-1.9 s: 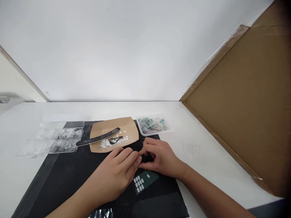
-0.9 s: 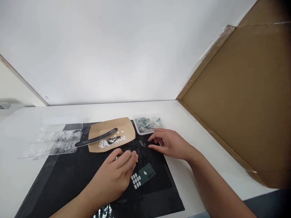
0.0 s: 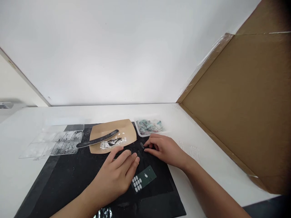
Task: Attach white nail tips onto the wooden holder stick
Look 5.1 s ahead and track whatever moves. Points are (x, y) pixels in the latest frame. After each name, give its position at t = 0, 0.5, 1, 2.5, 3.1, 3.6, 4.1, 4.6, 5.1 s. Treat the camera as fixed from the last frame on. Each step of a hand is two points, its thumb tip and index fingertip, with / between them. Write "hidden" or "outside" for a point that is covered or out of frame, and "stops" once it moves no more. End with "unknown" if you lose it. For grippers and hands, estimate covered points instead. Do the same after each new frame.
wooden holder stick: hidden (135, 161) (132, 162) (128, 161) (127, 161) (128, 161) (126, 162) (123, 162) (123, 162)
black and white nail tip: hidden hidden hidden (130, 161) (130, 159) (134, 152) (136, 138) (126, 153) (128, 160)
left hand: (135, 167)/(139, 159) (136, 166)/(136, 161) (132, 163)/(130, 160) (125, 160)/(125, 158) (125, 159)/(125, 159) (124, 159)/(124, 159) (126, 164)/(126, 160) (119, 157)/(125, 157) (121, 163)/(127, 163)
right hand: (146, 149)/(145, 148) (146, 151)/(146, 149) (148, 146)/(148, 148) (130, 166)/(130, 158) (130, 160)/(130, 160) (135, 153)/(130, 152) (139, 137)/(137, 143) (129, 151)/(130, 158) (129, 157)/(127, 166)

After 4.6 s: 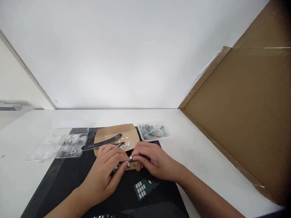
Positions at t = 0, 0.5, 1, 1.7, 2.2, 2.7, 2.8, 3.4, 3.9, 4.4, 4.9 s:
black and white nail tip: (131, 157) (133, 165) (133, 169) (131, 165) (129, 158) (129, 158) (130, 158) (128, 159) (126, 163) stops
left hand: (125, 161)/(130, 162) (127, 168)/(133, 167) (127, 170)/(133, 172) (125, 166)/(128, 171) (125, 161)/(130, 156) (126, 161)/(130, 157) (127, 160)/(131, 158) (126, 160)/(129, 159) (124, 166)/(125, 167) stops
right hand: (134, 156)/(135, 163) (135, 162)/(132, 171) (134, 167)/(135, 177) (132, 168)/(128, 170) (133, 161)/(128, 158) (132, 159)/(132, 161) (132, 158)/(132, 161) (132, 160)/(131, 161) (134, 162)/(127, 160) stops

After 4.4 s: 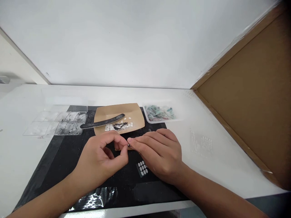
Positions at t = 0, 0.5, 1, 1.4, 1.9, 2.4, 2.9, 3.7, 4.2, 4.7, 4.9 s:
left hand: (125, 148)/(127, 149) (125, 148)/(127, 148) (125, 148)/(125, 148) (124, 149)/(124, 149) (125, 151)/(125, 151) (125, 152)/(125, 151) (127, 152)/(130, 147) (126, 148)/(127, 152) (125, 150)/(125, 155) (127, 154)/(127, 155) (128, 154)/(128, 155)
right hand: (138, 143)/(129, 141) (138, 142)/(131, 140) (135, 142)/(133, 141) (134, 144)/(131, 143) (130, 145)/(131, 144) (130, 147)/(129, 145) (134, 145)/(132, 143) (132, 145)/(133, 145) (132, 148)/(131, 148) (131, 152)/(130, 151) (132, 152)/(130, 152)

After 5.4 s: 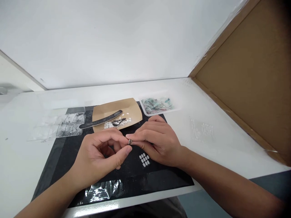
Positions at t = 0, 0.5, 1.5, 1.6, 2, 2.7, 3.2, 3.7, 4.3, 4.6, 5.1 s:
black and white nail tip: (130, 142) (130, 140) (131, 135) (134, 131) (135, 130) (136, 137) (135, 139) stops
left hand: (130, 148)/(131, 146) (128, 142)/(128, 149) (114, 126)/(116, 126) (110, 122)/(112, 121) (105, 118)/(109, 116) (131, 148)/(129, 131) (131, 145)/(130, 133) (130, 144)/(129, 134) (129, 142)/(130, 136) (128, 142)/(129, 137) (128, 143)/(129, 138)
right hand: (132, 140)/(129, 138) (131, 139)/(127, 136) (134, 136)/(132, 135) (136, 132)/(135, 131) (137, 131)/(137, 131) (138, 138)/(138, 137) (138, 139)/(137, 139) (140, 140)/(139, 139) (141, 139)/(139, 139) (141, 140)/(138, 137) (156, 127)/(156, 124)

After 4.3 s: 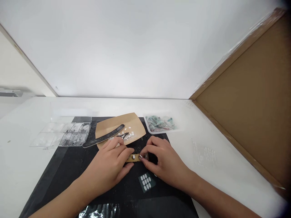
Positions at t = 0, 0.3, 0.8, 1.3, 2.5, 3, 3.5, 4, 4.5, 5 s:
curved black nail file: (105, 137) (105, 137) (105, 137) (105, 137) (101, 136) (103, 133) (106, 128) (124, 144) (124, 142) (120, 141)
clear nail tip: hidden hidden hidden hidden hidden (155, 142) (153, 140) (134, 137) (134, 135) (135, 132)
left hand: (132, 160)/(134, 153) (132, 159)/(133, 154) (131, 160)/(132, 155) (134, 165)/(133, 153) (107, 133)/(107, 129) (106, 134)/(105, 132) (109, 131)/(107, 131) (124, 145)/(130, 144) (125, 145)/(132, 136) (122, 142)/(128, 133)
right hand: (144, 158)/(142, 157) (144, 159)/(142, 155) (160, 147)/(160, 143) (157, 149)/(158, 147) (158, 146)/(158, 148) (157, 141)/(161, 145) (155, 140)/(159, 146) (138, 139)/(141, 145) (138, 135)/(139, 142) (139, 131)/(140, 138)

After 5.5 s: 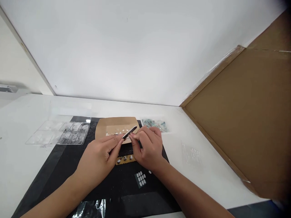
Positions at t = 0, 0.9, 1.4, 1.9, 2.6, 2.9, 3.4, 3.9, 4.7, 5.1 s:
curved black nail file: (120, 140) (120, 142) (118, 139) (109, 129) (104, 132) stops
clear nail tip: (130, 135) (129, 132) (130, 133) (134, 134) (132, 142) (132, 146) (134, 149) (134, 151) (135, 148) (136, 152)
left hand: (122, 141)/(128, 138) (122, 142)/(128, 140) (120, 140)/(125, 136) (115, 131)/(116, 120) (126, 143)/(133, 140) (129, 147)/(132, 145) (133, 148)/(134, 154) (133, 150)/(134, 157) (128, 149)/(136, 145) (133, 152)/(137, 152)
right hand: (134, 133)/(136, 139) (132, 133)/(135, 142) (134, 131)/(135, 138) (137, 133)/(139, 138) (137, 141)/(137, 146) (138, 146)/(135, 149) (136, 145)/(137, 146) (134, 155)/(135, 151) (138, 152)/(136, 150) (135, 153)/(137, 153)

